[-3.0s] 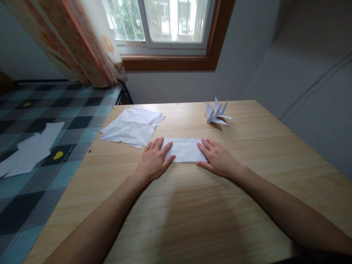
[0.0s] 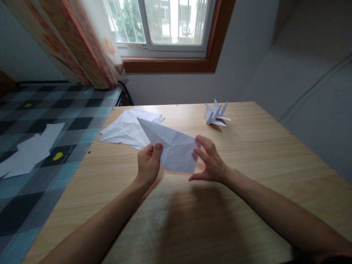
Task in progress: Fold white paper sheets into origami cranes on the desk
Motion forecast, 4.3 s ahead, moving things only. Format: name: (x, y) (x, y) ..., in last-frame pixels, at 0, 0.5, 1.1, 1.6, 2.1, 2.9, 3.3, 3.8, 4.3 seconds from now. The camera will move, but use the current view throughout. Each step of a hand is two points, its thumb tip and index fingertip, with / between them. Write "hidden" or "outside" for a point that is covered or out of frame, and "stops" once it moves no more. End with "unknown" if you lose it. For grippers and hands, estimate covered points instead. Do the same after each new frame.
white paper sheet folded for origami: (173, 147) (181, 159) (181, 160) (180, 157) (177, 157) (180, 157) (182, 155) (184, 147) (185, 155)
left hand: (163, 144)/(167, 149) (167, 151)/(156, 130) (176, 167)/(173, 146) (175, 161)/(174, 146) (179, 167)/(174, 143) (177, 170)/(183, 157) (177, 162)/(182, 156) (177, 147)/(176, 154) (169, 143)/(167, 144)
right hand: (188, 180)/(191, 150) (195, 170)/(185, 168) (197, 172)/(192, 171) (194, 156)/(187, 149) (183, 174)/(178, 155) (198, 164)/(196, 168) (200, 152)/(196, 148) (187, 155)/(190, 159) (191, 150)/(198, 160)

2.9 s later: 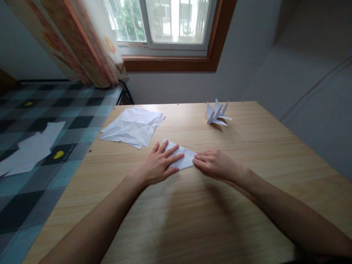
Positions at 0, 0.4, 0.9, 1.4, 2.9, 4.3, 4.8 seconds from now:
white paper sheet folded for origami: (181, 156) (182, 154) (185, 147) (186, 155) (192, 157) (188, 160) (187, 161)
left hand: (178, 170)/(184, 156) (177, 162)/(183, 156) (178, 146)/(177, 153) (169, 142)/(168, 143) (196, 173)/(182, 140) (175, 163)/(184, 159) (181, 169)/(185, 161)
right hand: (198, 163)/(197, 167) (201, 151)/(197, 147) (188, 154)/(191, 159) (192, 149)/(199, 159) (189, 159)/(197, 143) (192, 163)/(186, 146) (183, 174)/(181, 148)

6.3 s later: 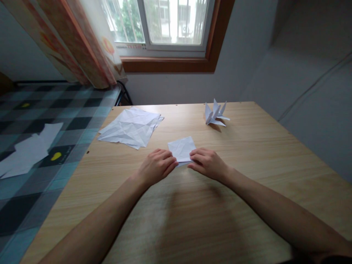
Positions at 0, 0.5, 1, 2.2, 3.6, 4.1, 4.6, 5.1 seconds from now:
white paper sheet folded for origami: (182, 150) (183, 152) (185, 151) (187, 158) (186, 155) (187, 158) (185, 162) (185, 159)
left hand: (177, 164)/(175, 164) (174, 157)/(177, 154) (183, 167)/(181, 160) (179, 174)/(182, 155) (180, 173)/(185, 158) (181, 174)/(185, 156) (185, 178)/(183, 152) (183, 171)/(174, 166)
right hand: (189, 165)/(191, 164) (192, 154)/(188, 154) (189, 164)/(186, 166) (203, 153)/(192, 152) (187, 169)/(188, 173) (196, 159)/(189, 153) (190, 176)/(195, 170) (195, 159)/(196, 163)

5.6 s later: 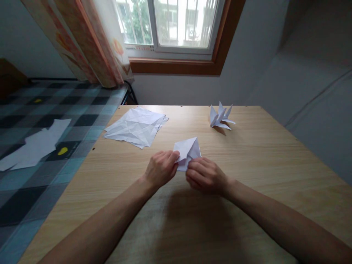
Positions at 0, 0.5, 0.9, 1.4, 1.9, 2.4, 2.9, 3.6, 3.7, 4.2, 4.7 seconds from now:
left hand: (175, 161)/(177, 161) (180, 167)/(189, 161) (178, 167)/(179, 163) (180, 158)/(177, 152) (185, 167)/(187, 162) (183, 166)/(182, 164) (180, 166)/(185, 168) (184, 169)/(190, 167) (183, 169)/(190, 167) (187, 173)/(191, 166) (189, 179)/(186, 163)
right hand: (191, 177)/(188, 177) (188, 169)/(184, 167) (193, 164)/(195, 168) (194, 159)/(191, 160) (191, 165)/(187, 162) (190, 172)/(187, 174) (195, 160)/(192, 161) (196, 153)/(195, 140) (199, 150)/(198, 138) (201, 148)/(198, 143) (193, 163)/(190, 158)

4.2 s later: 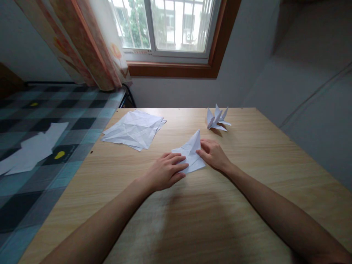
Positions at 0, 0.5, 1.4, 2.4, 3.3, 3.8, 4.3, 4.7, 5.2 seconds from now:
white paper sheet folded for origami: (190, 155) (186, 159) (188, 159) (186, 156) (185, 156) (186, 157) (185, 155) (185, 155) (184, 162)
left hand: (184, 175)/(188, 167) (186, 180)/(184, 164) (184, 172)/(182, 164) (181, 160)/(178, 150) (183, 172)/(182, 162) (184, 177)/(180, 157) (177, 161)/(175, 161) (179, 168)/(183, 168) (179, 168)/(182, 159)
right hand: (198, 150)/(196, 145) (191, 164)/(187, 160) (198, 153)/(196, 143) (194, 158)/(192, 147) (197, 163)/(191, 165) (194, 170)/(195, 166) (194, 161)/(192, 163) (195, 167)/(187, 169) (196, 169)/(184, 170)

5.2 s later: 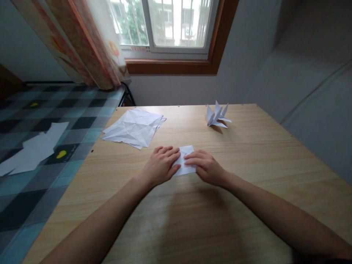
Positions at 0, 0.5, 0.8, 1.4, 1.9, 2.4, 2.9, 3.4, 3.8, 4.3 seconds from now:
left hand: (179, 165)/(182, 157) (176, 164)/(182, 156) (181, 166)/(182, 156) (179, 166)/(182, 156) (180, 168)/(182, 156) (171, 159)/(178, 143) (180, 166)/(180, 158) (182, 170)/(178, 162) (181, 164)/(174, 165) (183, 169)/(174, 164)
right hand: (196, 166)/(184, 167) (192, 159)/(190, 161) (191, 158)/(193, 160) (190, 162)/(182, 159) (197, 159)/(190, 157) (189, 174)/(201, 174) (198, 153)/(196, 154) (189, 174)/(188, 160) (193, 171)/(189, 164) (196, 160)/(191, 162)

